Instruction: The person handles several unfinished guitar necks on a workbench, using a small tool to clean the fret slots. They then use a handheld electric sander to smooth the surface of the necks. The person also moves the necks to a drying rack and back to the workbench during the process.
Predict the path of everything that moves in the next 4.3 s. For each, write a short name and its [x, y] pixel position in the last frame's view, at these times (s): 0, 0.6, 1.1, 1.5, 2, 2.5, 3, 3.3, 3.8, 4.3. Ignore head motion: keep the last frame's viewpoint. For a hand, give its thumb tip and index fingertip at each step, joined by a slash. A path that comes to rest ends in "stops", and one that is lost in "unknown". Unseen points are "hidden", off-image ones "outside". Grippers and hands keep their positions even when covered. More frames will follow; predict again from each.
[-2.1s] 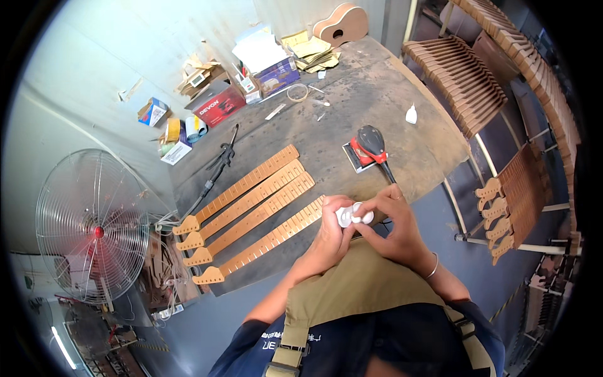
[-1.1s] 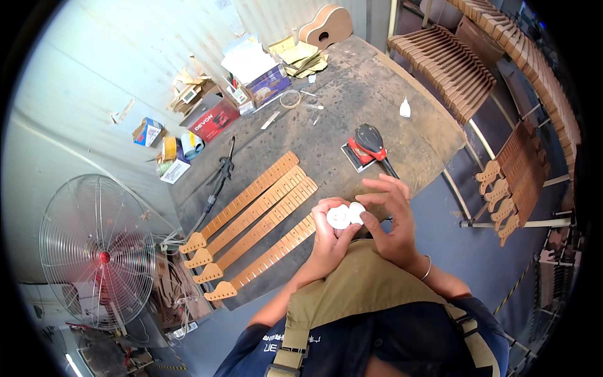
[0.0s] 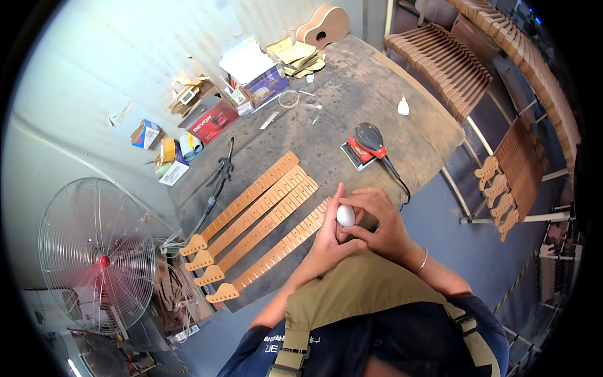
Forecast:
small white earbud case: [346, 216] [379, 225] [428, 227] [442, 227] [434, 223] [409, 219] [393, 218] [393, 212] stops
left hand: [364, 241]/[339, 188] [371, 221]/[383, 212] [419, 222]/[422, 213] [429, 227]/[436, 213] [424, 220]/[431, 206] [403, 223]/[408, 203] [386, 223]/[394, 202] [381, 212]/[392, 202] [391, 215]/[394, 201] [385, 202]/[395, 202]
right hand: [350, 229]/[346, 202] [380, 235]/[385, 215] [434, 237]/[434, 219] [450, 235]/[448, 219] [442, 229]/[439, 214] [415, 226]/[414, 212] [401, 222]/[397, 210] [406, 213]/[401, 199] stops

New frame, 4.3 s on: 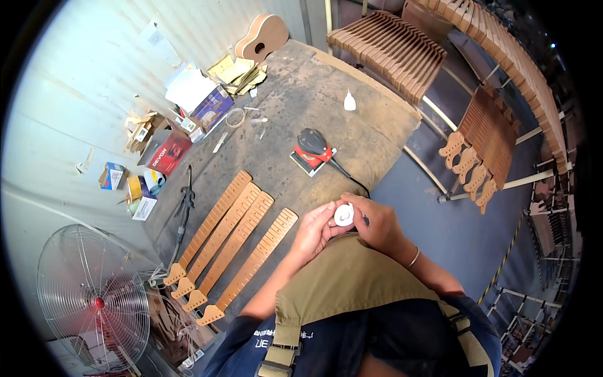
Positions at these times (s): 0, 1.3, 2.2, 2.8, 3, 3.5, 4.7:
small white earbud case: [344, 215] [385, 215] hidden hidden hidden hidden hidden
left hand: [334, 206]/[347, 203] [332, 219]/[331, 221] [327, 220]/[323, 222] [335, 209]/[330, 211] [336, 207]/[330, 211] [344, 206]/[338, 206] [244, 271]/[223, 263]
right hand: [355, 211]/[347, 197] [380, 214]/[378, 209] [371, 187]/[370, 180] [375, 187]/[373, 181] [375, 186]/[372, 180] [386, 201]/[383, 196] [278, 197]/[281, 190]

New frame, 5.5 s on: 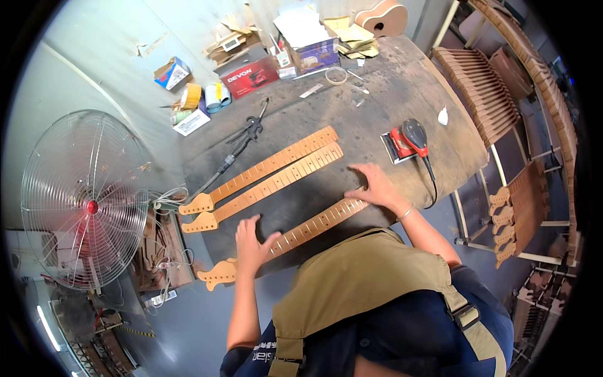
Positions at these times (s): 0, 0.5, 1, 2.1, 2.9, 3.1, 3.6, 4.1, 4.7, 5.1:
fretted maple guitar neck: [265, 188] [266, 199] [273, 214] [270, 212] [390, 170] [463, 175] [521, 167] hidden hidden hidden
fretted maple guitar neck: [259, 171] [259, 171] [259, 174] [264, 207] [369, 171] [449, 176] [515, 163] hidden hidden hidden
left hand: [278, 235]/[259, 217] [259, 211]/[250, 201] [257, 209]/[241, 189] [266, 226]/[257, 206] [395, 189]/[411, 179] [453, 201]/[478, 179] [513, 193]/[501, 195] [502, 159]/[493, 155] [494, 163]/[486, 159] [507, 164]/[500, 159]
right hand: [350, 190]/[353, 166] [346, 168]/[348, 160] [333, 153]/[327, 128] [327, 176]/[319, 167] [427, 224]/[435, 217] [471, 233]/[469, 236] [510, 205]/[501, 208] [491, 255]/[491, 254] [480, 266]/[481, 266] [477, 265]/[479, 266]

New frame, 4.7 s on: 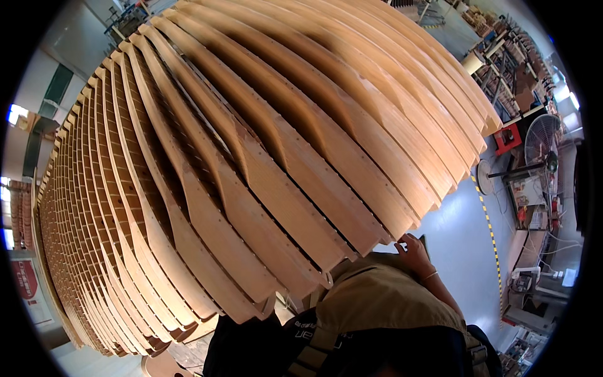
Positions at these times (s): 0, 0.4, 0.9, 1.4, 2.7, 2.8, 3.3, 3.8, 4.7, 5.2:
fretted maple guitar neck: outside outside outside outside outside outside [355, 340] [287, 268] hidden hidden
fretted maple guitar neck: outside outside outside outside outside outside [341, 339] [278, 266] hidden hidden
left hand: [245, 189]/[242, 196] [245, 184]/[239, 189] [283, 349]/[284, 345] outside outside [371, 376]/[362, 376] [341, 336]/[326, 329] [267, 222]/[251, 230] [247, 200]/[238, 208] [248, 203]/[242, 207]
right hand: [396, 246]/[396, 241] [393, 243]/[393, 236] [387, 268]/[380, 263] [382, 332]/[365, 337] [355, 366]/outside [362, 358]/[349, 373] [431, 251]/[431, 237] [409, 241]/[407, 231] [400, 249]/[401, 238] [403, 248]/[404, 239]

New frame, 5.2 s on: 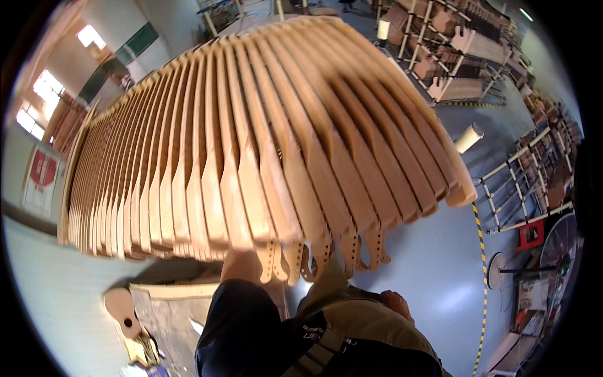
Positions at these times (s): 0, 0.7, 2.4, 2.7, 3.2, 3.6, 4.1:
bunch of maple guitar necks: hidden [219, 212] [237, 204] [231, 208] [238, 195] [247, 221] [292, 351]
fretted maple guitar neck: hidden hidden hidden hidden [247, 191] [254, 222] [289, 350]
left hand: [261, 213]/[255, 214] [287, 278]/[276, 273] [242, 333]/[240, 338] [244, 335]/[242, 339] [243, 333]/[241, 338] [238, 330]/[235, 332] [285, 360]/[281, 333]
right hand: [378, 303]/[384, 296] [398, 323]/[400, 312] [219, 201]/[229, 194] [215, 204]/[233, 174] [221, 196]/[233, 173] [237, 228]/[246, 203] [332, 373]/[314, 333]

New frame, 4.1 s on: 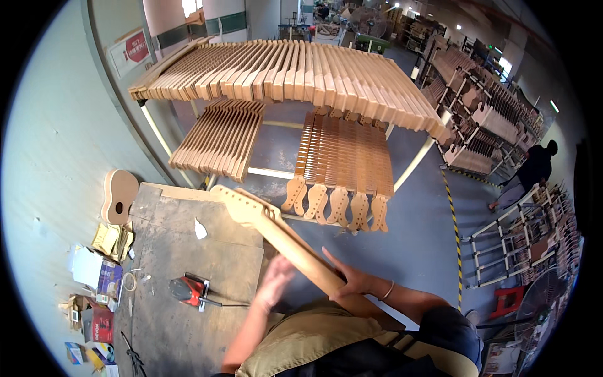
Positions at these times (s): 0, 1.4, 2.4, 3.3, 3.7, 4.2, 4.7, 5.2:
bunch of maple guitar necks: [301, 253] outside outside outside stops
fretted maple guitar neck: [296, 257] outside outside outside outside outside stops
small flat metal scraper: hidden hidden [122, 292] [123, 293] [132, 297] [181, 365] [210, 371] [211, 369]
left hand: [284, 274]/[284, 255] outside outside outside [204, 376]/outside outside stops
right hand: [328, 298]/[324, 248] [229, 317]/[218, 292] [137, 293]/[128, 289] [131, 287]/[123, 287] [131, 289]/[129, 289] [186, 352]/[179, 354] [216, 357]/[212, 367] [218, 352]/[212, 364]

